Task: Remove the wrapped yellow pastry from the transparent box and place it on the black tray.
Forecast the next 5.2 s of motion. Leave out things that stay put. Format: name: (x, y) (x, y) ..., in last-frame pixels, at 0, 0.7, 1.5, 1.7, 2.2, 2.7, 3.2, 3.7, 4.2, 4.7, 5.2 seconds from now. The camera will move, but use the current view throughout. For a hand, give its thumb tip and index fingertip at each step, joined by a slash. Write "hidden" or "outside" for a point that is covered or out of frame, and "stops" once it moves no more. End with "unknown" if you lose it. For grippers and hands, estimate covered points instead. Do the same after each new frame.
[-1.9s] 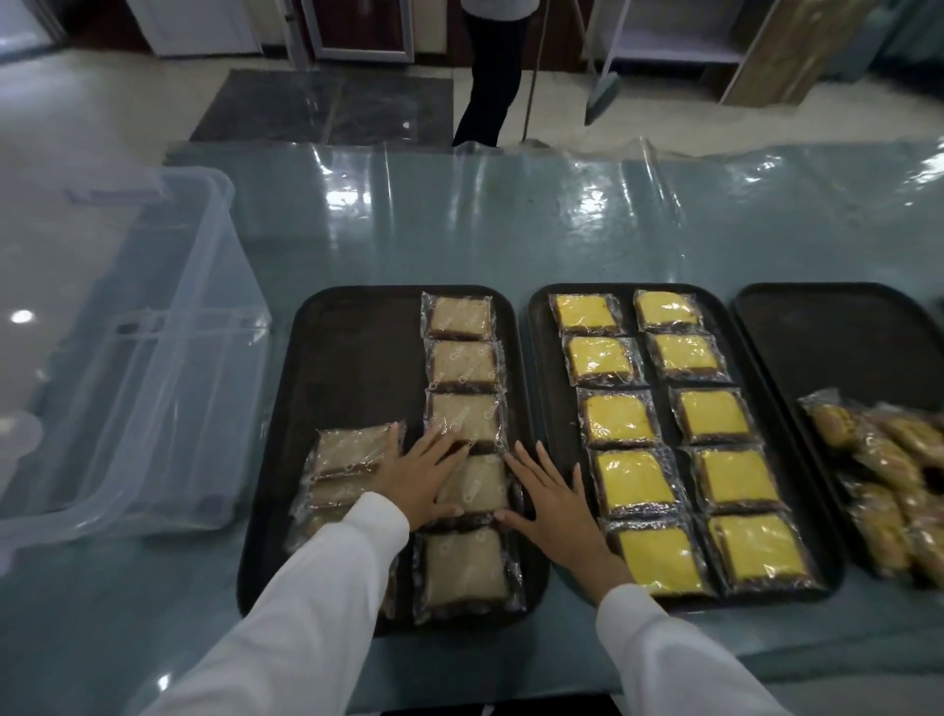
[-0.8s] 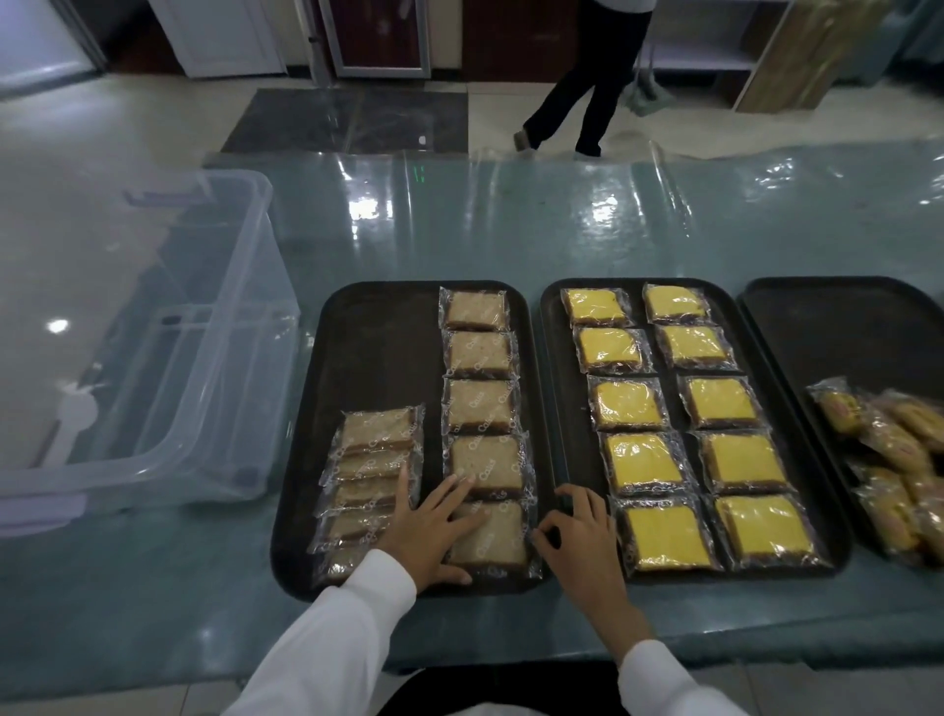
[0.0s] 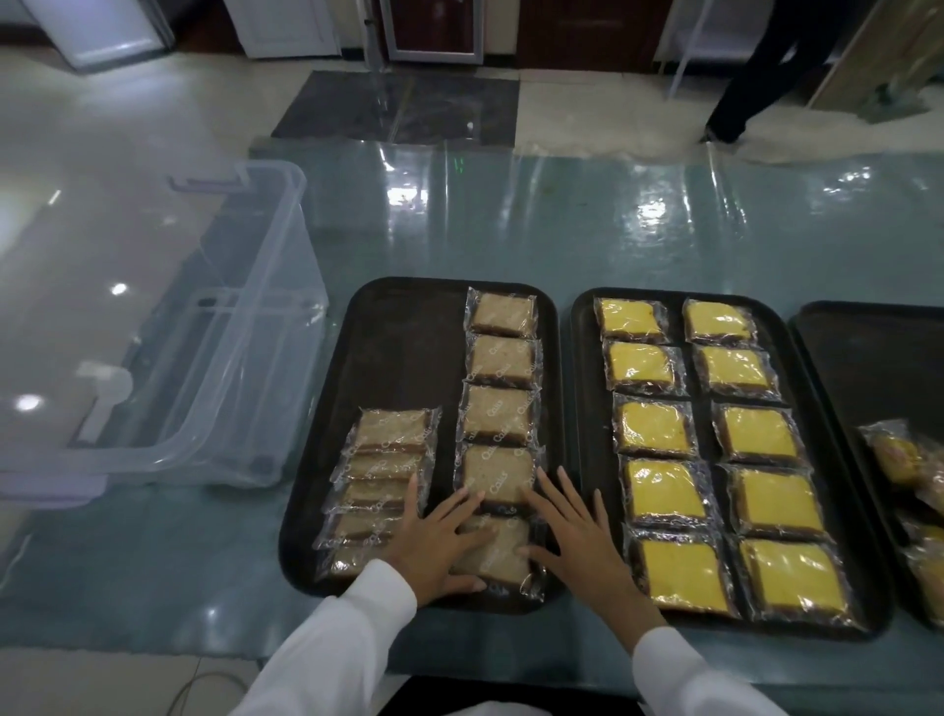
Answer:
wrapped brown bread slice: (392, 428) (394, 428) (399, 394) (400, 378) (412, 326) (415, 306) stops
wrapped brown bread slice: (383, 465) (383, 465) (383, 465) (383, 465) (383, 465) (383, 465) (383, 465) (388, 454) (391, 429) (405, 390) (406, 352)
left hand: (484, 574)/(495, 523) (394, 469)/(390, 457) (391, 425)/(397, 413) (394, 405)/(399, 395) (401, 355)/(408, 339) (397, 339)/(407, 322) (391, 370)/(395, 341) (361, 464)/(371, 464) (367, 452)/(385, 450) (382, 417)/(391, 414) (389, 381)/(396, 368)
right hand: (523, 545)/(524, 486) (437, 478)/(432, 442) (409, 440)/(418, 425) (410, 419)/(417, 404) (420, 360)/(428, 349) (421, 344)/(429, 337) (412, 388)/(414, 380) (402, 480)/(411, 486) (401, 455)/(407, 461) (423, 430)/(420, 426) (420, 391)/(422, 378)

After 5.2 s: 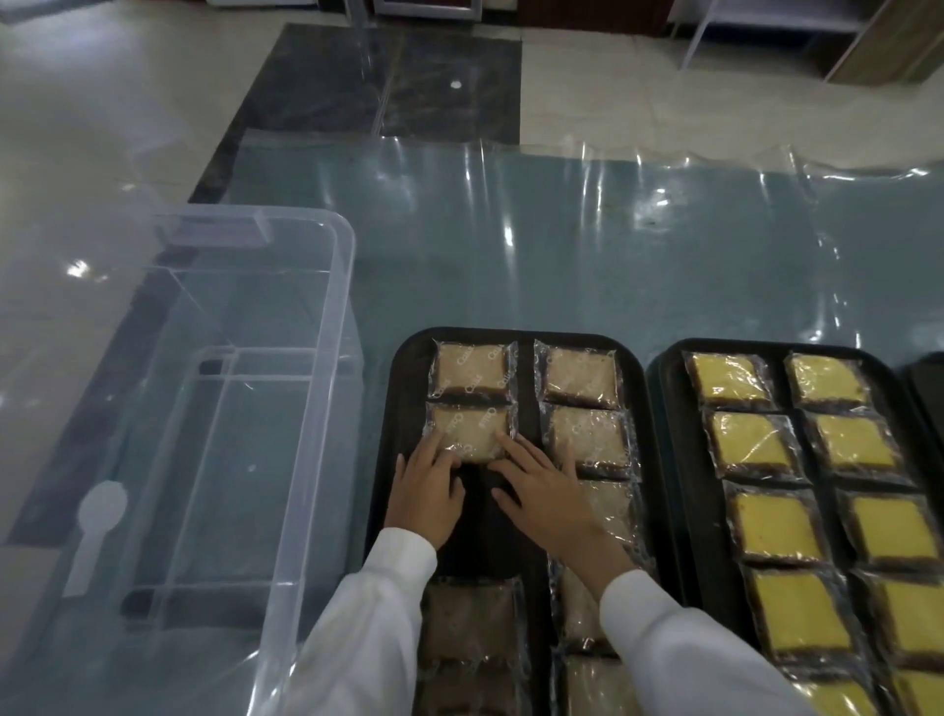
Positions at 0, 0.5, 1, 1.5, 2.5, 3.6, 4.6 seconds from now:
wrapped brown bread slice: (470, 621) (470, 621) (470, 621) (469, 625) (468, 511) stops
wrapped brown bread slice: (466, 689) (466, 689) (466, 689) (466, 689) (466, 689) (463, 665) (467, 598)
left hand: (456, 477)/(461, 456) (451, 485)/(455, 476) (445, 582)/(446, 579) (464, 647)/(454, 648) (453, 557)/(456, 543) (453, 709)/(439, 704) (441, 669)/(451, 625)
right hand: (497, 490)/(493, 467) (506, 509)/(499, 493) (500, 641)/(498, 603) (491, 700)/(492, 674) (494, 591)/(493, 558) outside (500, 701)/(496, 666)

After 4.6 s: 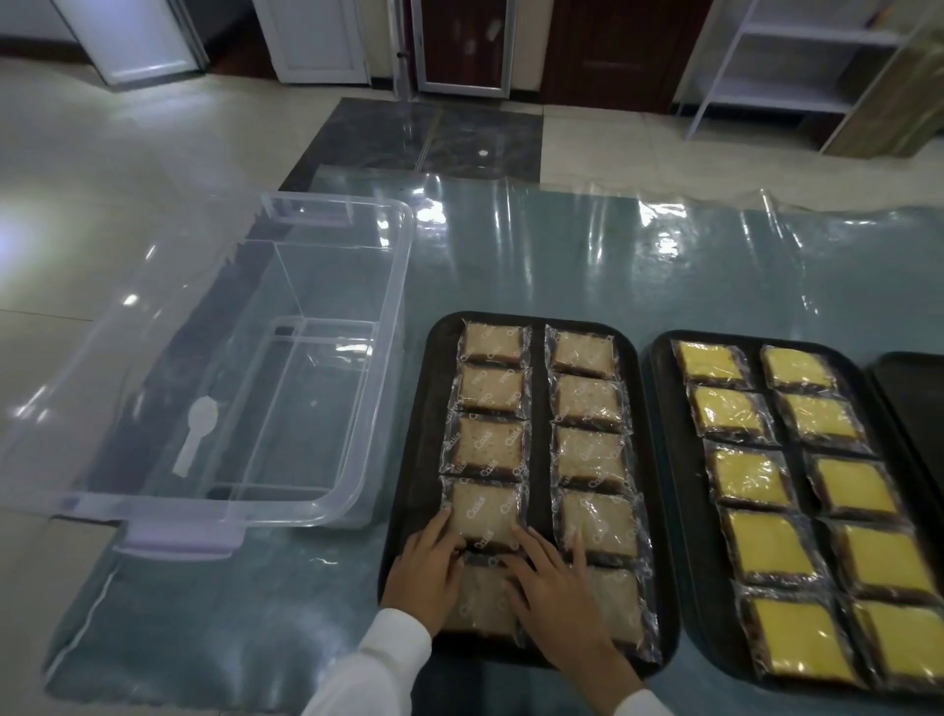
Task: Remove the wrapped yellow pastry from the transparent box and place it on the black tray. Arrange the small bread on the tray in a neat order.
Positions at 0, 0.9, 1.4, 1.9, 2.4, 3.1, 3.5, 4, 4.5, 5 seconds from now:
wrapped brown bread slice: (482, 598) (479, 599) (477, 602) (440, 592) (440, 592) (440, 592) (440, 592) hidden hidden hidden
left hand: (461, 557)/(470, 528) (440, 556)/(447, 554) (433, 556)/(440, 555) (555, 547)/(571, 543) (757, 567)/(774, 555) (880, 543)/(904, 540) outside outside outside outside
right hand: (508, 587)/(506, 567) (524, 596)/(520, 567) (538, 579)/(528, 563) (655, 564)/(645, 553) (838, 584)/(828, 573) outside outside outside outside outside

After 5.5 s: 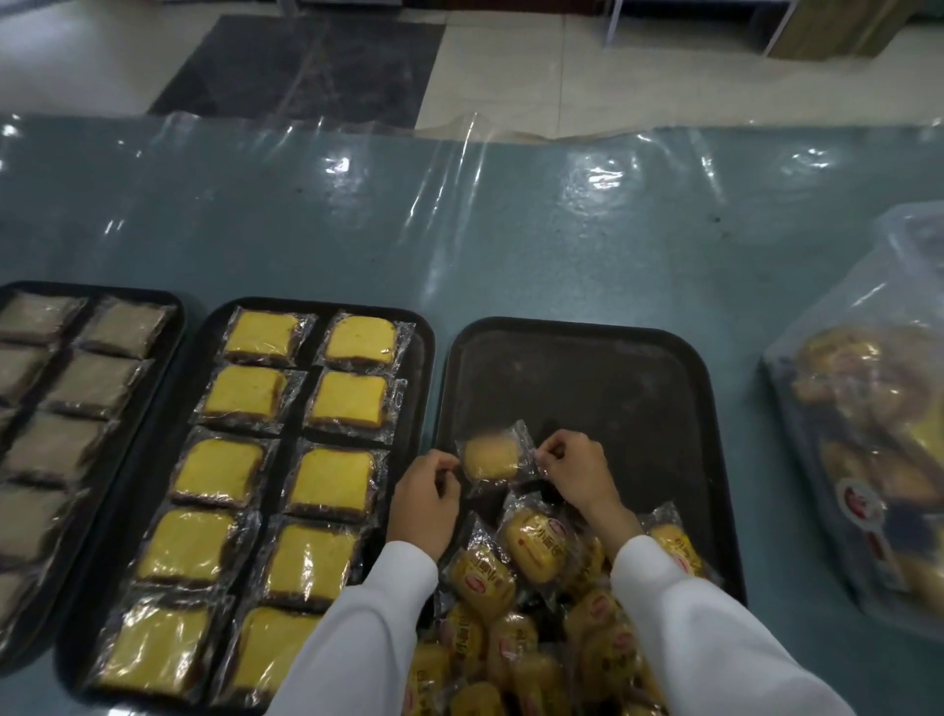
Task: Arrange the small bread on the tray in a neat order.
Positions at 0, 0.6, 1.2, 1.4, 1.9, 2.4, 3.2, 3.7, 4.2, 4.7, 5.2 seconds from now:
small wrapped yellow bun: (493, 456) (499, 451) (506, 382) (508, 359) stops
small wrapped yellow bun: (535, 543) (535, 543) (535, 543) (535, 543) (535, 543) (535, 543) (537, 512) (552, 469) (576, 429) (579, 369) (571, 360)
left hand: (449, 476)/(460, 466) (486, 476)/(495, 480) (494, 409)/(494, 379) (498, 385)/(500, 368) (497, 390)/(499, 386) (494, 495)/(501, 501) (519, 550)/(527, 525) (538, 502)/(543, 487) (561, 459)/(567, 443) (569, 400)/(563, 384) (561, 399)/(556, 393)
right hand: (540, 451)/(539, 454) (514, 484)/(510, 470) (516, 422)/(510, 398) (517, 400)/(513, 375) (527, 395)/(526, 372) (579, 507)/(568, 491) (559, 567)/(556, 557) (571, 509)/(562, 494) (595, 469)/(587, 444) (595, 409)/(589, 382) (596, 403)/(594, 375)

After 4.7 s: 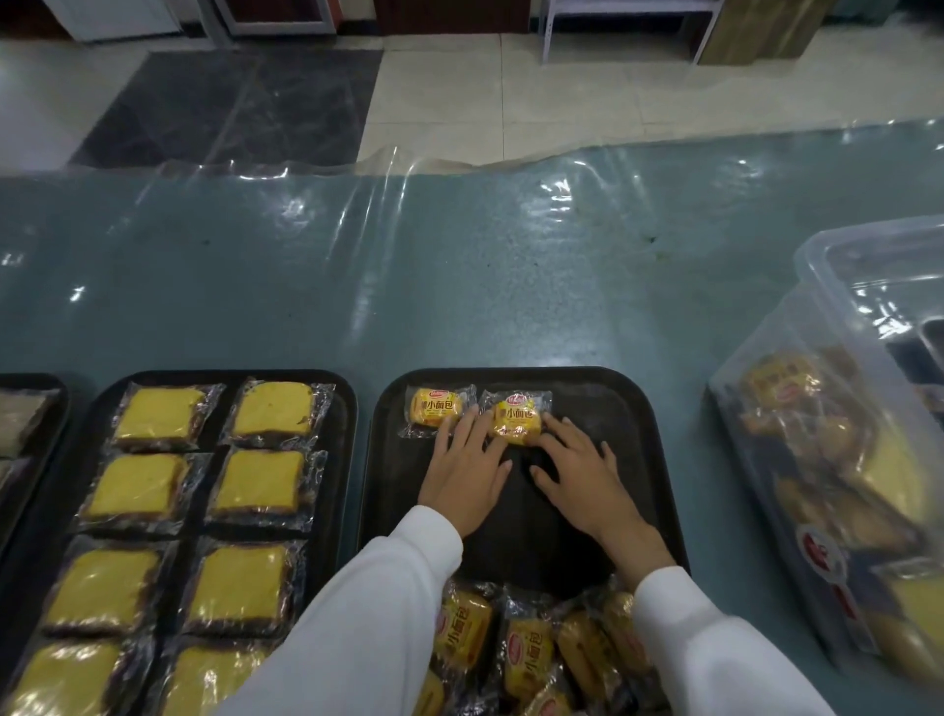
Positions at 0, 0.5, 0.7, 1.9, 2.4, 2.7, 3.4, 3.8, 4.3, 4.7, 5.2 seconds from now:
small wrapped yellow bun: (625, 627) (625, 627) (625, 627) (625, 612) (623, 542) (624, 518) (613, 490) (602, 444) (588, 408) stops
left hand: (504, 459)/(499, 438) (494, 460)/(491, 451) (501, 490)/(504, 468) (537, 638)/(555, 620) (554, 593)/(571, 580) (575, 587)/(588, 566) (595, 550)/(590, 521) (587, 503)/(574, 472) (575, 470)/(560, 437) (560, 476)/(565, 445) (531, 563)/(546, 531)
right hand: (533, 466)/(526, 434) (532, 462)/(529, 428) (562, 491)/(556, 462) (637, 664)/(625, 657) (622, 601)/(611, 554) (593, 571)/(594, 524) (633, 559)/(625, 515) (622, 509)/(614, 467) (604, 471)/(598, 427) (602, 464)/(599, 436) (616, 563)/(604, 547)

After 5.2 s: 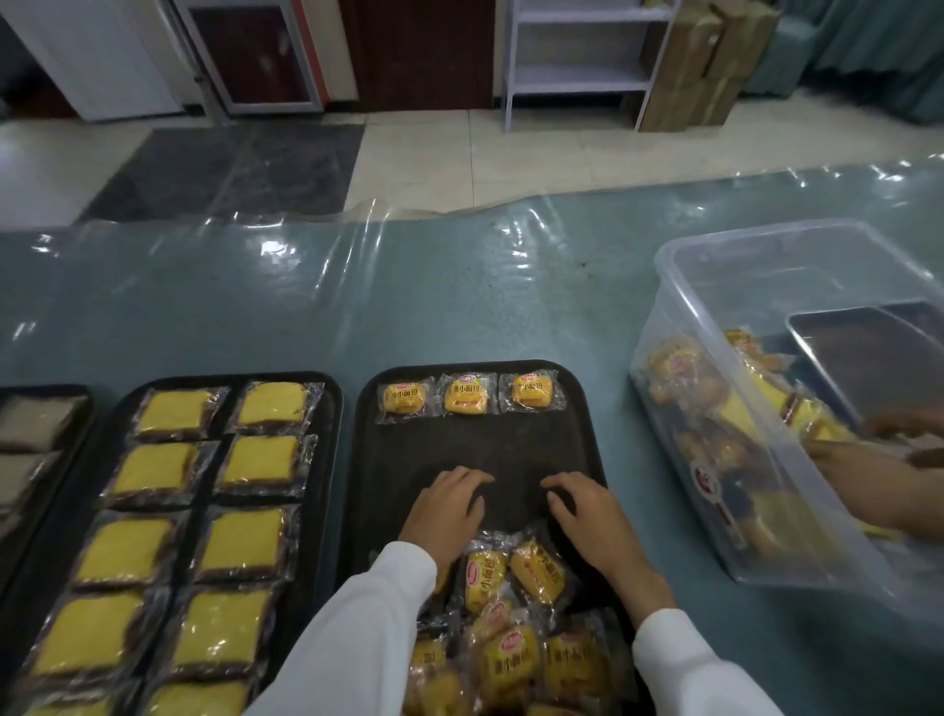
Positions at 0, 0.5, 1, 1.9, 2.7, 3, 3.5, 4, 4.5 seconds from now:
small wrapped yellow bun: (538, 571) (531, 567) (535, 553) (545, 500) (539, 437) stops
left hand: (481, 495)/(493, 473) (462, 557)/(475, 547) (476, 565)/(492, 555) (543, 534)/(541, 513) (536, 475)/(530, 451) (535, 472)/(528, 451) (490, 520)/(487, 495) (433, 589)/(440, 570) (424, 599)/(436, 576)
right hand: (549, 496)/(541, 487) (531, 584)/(548, 573) (533, 574)/(549, 546) (564, 547)/(554, 519) (564, 474)/(556, 445) (564, 473)/(558, 449) (550, 525)/(541, 508) (500, 596)/(495, 583) (493, 592)/(488, 571)

